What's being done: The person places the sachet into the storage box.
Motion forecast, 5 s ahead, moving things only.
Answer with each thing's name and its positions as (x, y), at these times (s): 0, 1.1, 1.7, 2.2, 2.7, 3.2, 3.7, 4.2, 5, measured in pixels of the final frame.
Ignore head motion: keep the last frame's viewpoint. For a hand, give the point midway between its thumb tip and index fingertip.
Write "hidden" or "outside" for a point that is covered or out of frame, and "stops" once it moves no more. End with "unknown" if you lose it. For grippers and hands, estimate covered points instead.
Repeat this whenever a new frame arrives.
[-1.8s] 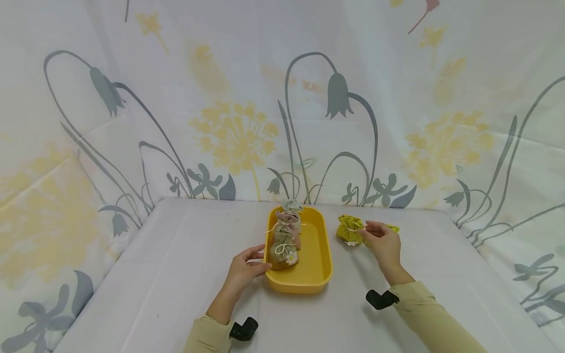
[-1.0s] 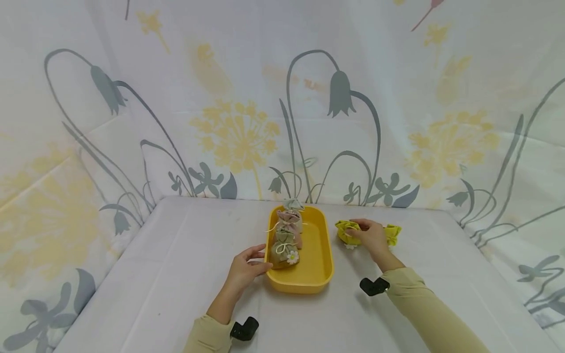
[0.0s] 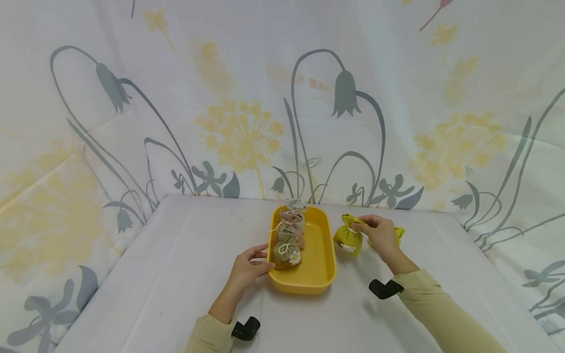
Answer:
yellow-green drawstring sachet: (348, 236) (336, 218) (319, 215) (315, 220) stops
right hand: (356, 221) (342, 203) (325, 201) (321, 205) (320, 212) (323, 213) (334, 218) (347, 229) (380, 244)

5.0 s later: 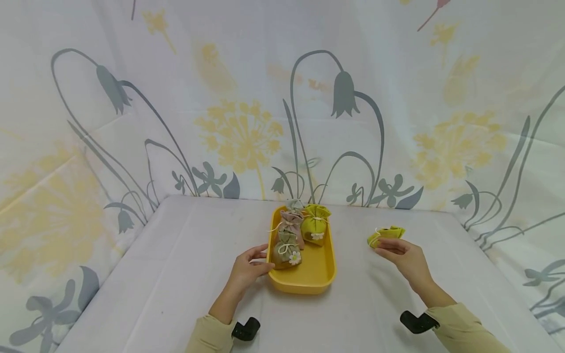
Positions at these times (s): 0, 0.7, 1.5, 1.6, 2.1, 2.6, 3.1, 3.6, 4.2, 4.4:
yellow-green drawstring sachet: (385, 236) (385, 236) (386, 238) (386, 239) (385, 243) (383, 252) (373, 252) (357, 246) (331, 238) (323, 235)
right hand: (379, 243) (400, 242) (395, 232) (393, 233) (392, 235) (390, 240) (382, 239) (367, 233) (341, 225) (334, 222)

